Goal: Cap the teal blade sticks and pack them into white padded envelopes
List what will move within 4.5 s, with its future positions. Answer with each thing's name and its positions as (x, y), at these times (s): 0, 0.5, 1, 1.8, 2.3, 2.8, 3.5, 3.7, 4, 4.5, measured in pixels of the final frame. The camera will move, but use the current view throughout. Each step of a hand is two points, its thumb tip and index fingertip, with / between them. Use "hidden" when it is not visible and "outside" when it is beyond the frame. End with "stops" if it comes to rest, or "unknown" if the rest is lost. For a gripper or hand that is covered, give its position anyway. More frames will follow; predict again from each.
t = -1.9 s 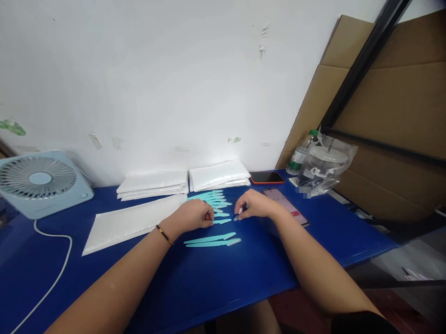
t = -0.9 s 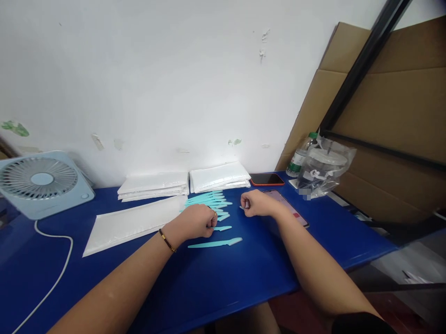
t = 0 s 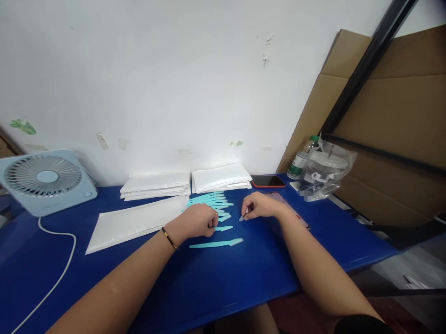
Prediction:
white padded envelope: (135, 222) (135, 222) (135, 222) (135, 222) (135, 222) (135, 222) (135, 222) (135, 222) (135, 222) (152, 220)
bunch of teal blade sticks: (212, 202) (212, 202) (214, 213) (222, 212) (212, 199) (211, 206) (215, 216) (212, 217) (209, 216) (239, 197)
clear plastic blade cap: (242, 218) (229, 227) hidden hidden hidden hidden hidden hidden hidden hidden
left hand: (210, 230)/(213, 230) (214, 229)/(216, 227) (218, 223)/(212, 200) (220, 218)/(220, 213) (218, 204)/(217, 205) (219, 213)/(219, 219) (208, 219)/(207, 217) (201, 218)/(200, 219) (194, 223)/(199, 208) (167, 203)/(175, 197)
right hand: (246, 221)/(242, 217) (229, 230)/(230, 225) (228, 243)/(216, 197) (233, 217)/(227, 208) (243, 169)/(224, 165) (191, 208)/(190, 196) (222, 219)/(219, 215) (216, 224)/(218, 220) (214, 222)/(219, 218) (237, 207)/(239, 206)

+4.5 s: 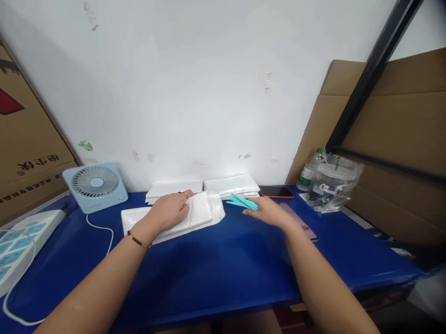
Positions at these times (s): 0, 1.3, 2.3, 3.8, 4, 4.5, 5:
white padded envelope: (174, 218) (186, 238) (180, 243) (175, 247) stops
bunch of teal blade sticks: (246, 203) (236, 225) (225, 229) (220, 235) (222, 239) hidden hidden
left hand: (186, 205)/(192, 201) (206, 239)/(214, 214) (213, 252)/(216, 217) (214, 263)/(219, 218) (205, 269)/(214, 217) (198, 266)/(210, 224) (199, 266)/(210, 226)
right hand: (244, 212)/(246, 212) (250, 222)/(246, 221) (228, 244)/(215, 216) (221, 248)/(215, 231) (228, 248)/(224, 228) (221, 238)/(216, 235) (226, 236)/(216, 225)

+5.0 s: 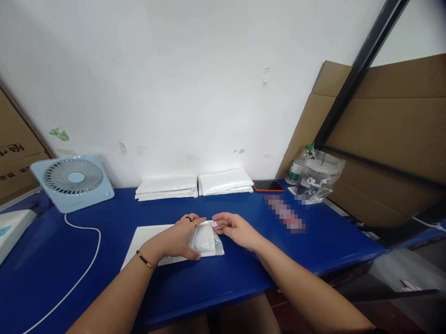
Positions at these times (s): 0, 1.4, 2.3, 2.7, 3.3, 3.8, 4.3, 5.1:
white padded envelope: (174, 243) (171, 241) (201, 233) (199, 232) (204, 230) (163, 177) (170, 179) (175, 180)
white padded envelope: (225, 179) (225, 179) (225, 179) (225, 179) (225, 179) (225, 179) (222, 177) (205, 207)
left hand: (199, 260)/(208, 220) (194, 257)/(211, 226) (199, 255)/(197, 253) (195, 249)/(189, 242) (188, 234)/(187, 231) (151, 178)/(136, 172) (158, 182)/(162, 180) (191, 194)/(191, 193)
right hand: (225, 230)/(214, 219) (223, 240)/(221, 242) (218, 262)/(214, 255) (204, 258)/(197, 255) (233, 222)/(229, 221) (190, 173)/(195, 169) (210, 180)/(203, 172) (223, 226)/(215, 205)

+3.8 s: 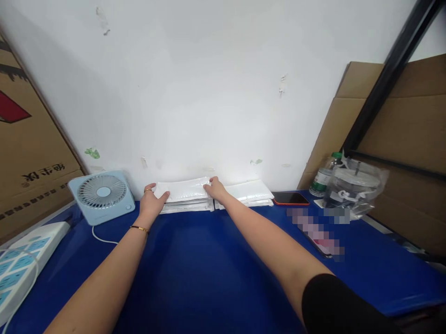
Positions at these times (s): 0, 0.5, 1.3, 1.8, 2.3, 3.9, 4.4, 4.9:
white padded envelope: (181, 190) (187, 192) (191, 194) stops
white padded envelope: (245, 191) (240, 189) (226, 225) (230, 220) (224, 224) hidden (174, 227) (152, 227)
bunch of teal blade sticks: hidden hidden hidden hidden (272, 250) (241, 247) (246, 245) (243, 245)
left hand: (170, 191)/(156, 185) (175, 195)/(179, 192) (209, 209)/(209, 207) (211, 194)/(203, 188) (193, 197)/(192, 193) unknown
right hand: (206, 185)/(211, 180) (227, 193)/(220, 183) (244, 246)/(234, 222) (259, 256)/(242, 212) (253, 255)/(238, 218) (248, 256)/(232, 229) (283, 263)/(257, 227) (273, 252)/(257, 230)

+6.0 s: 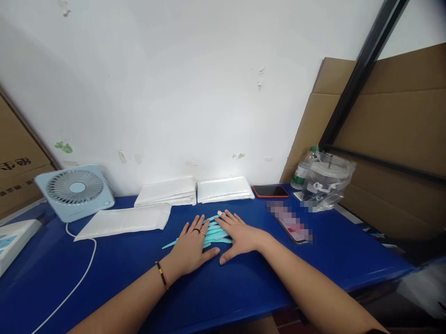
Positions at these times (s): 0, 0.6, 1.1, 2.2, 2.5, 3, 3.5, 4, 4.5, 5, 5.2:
bunch of teal blade sticks: (213, 232) (203, 240) stops
left hand: (217, 247)/(211, 219) (205, 218)/(204, 220) (204, 218)/(202, 220) (205, 220)/(204, 221) (210, 227)/(205, 230) (203, 228)/(197, 227) (209, 222)/(206, 225) (210, 227)/(206, 225) (205, 223)/(202, 221) (207, 227)/(204, 230) (204, 221)/(201, 220)
right hand: (225, 257)/(216, 214) (220, 216)/(221, 213) (225, 213)/(227, 212) (226, 218)/(227, 217) (219, 228)/(222, 225) (227, 218)/(227, 219) (217, 223)/(218, 224) (227, 229)/(228, 223) (232, 214)/(234, 212) (224, 227)/(226, 227) (231, 219)/(232, 218)

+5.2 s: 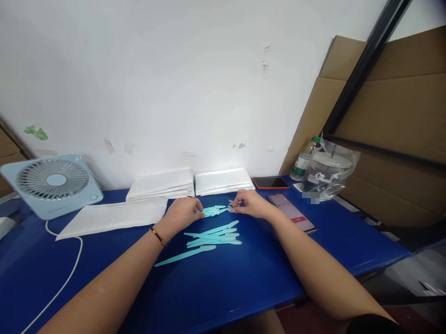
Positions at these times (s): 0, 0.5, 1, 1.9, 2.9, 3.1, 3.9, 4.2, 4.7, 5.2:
teal blade stick: (186, 255) (186, 255) (186, 255) (186, 255) (186, 255) (186, 255) (186, 255) (186, 255) (197, 244) (199, 201)
teal blade stick: hidden hidden hidden (216, 242) (216, 242) (216, 242) (211, 223) (207, 225) hidden hidden
left hand: (205, 214)/(201, 213) (212, 223)/(206, 225) (214, 239)/(208, 235) (212, 233)/(208, 233) (210, 235)/(207, 236) (205, 224)/(202, 226) (203, 225)/(202, 226) (202, 223)/(198, 220) (207, 240)/(205, 240) (203, 202)/(204, 210)
right hand: (233, 211)/(234, 210) (230, 223)/(232, 218) (233, 215)/(234, 214) (232, 233)/(234, 228) (233, 230)/(233, 226) (234, 223)/(235, 222) (233, 224)/(233, 220) (234, 212)/(236, 210) (225, 232)/(223, 227) (236, 194)/(233, 193)

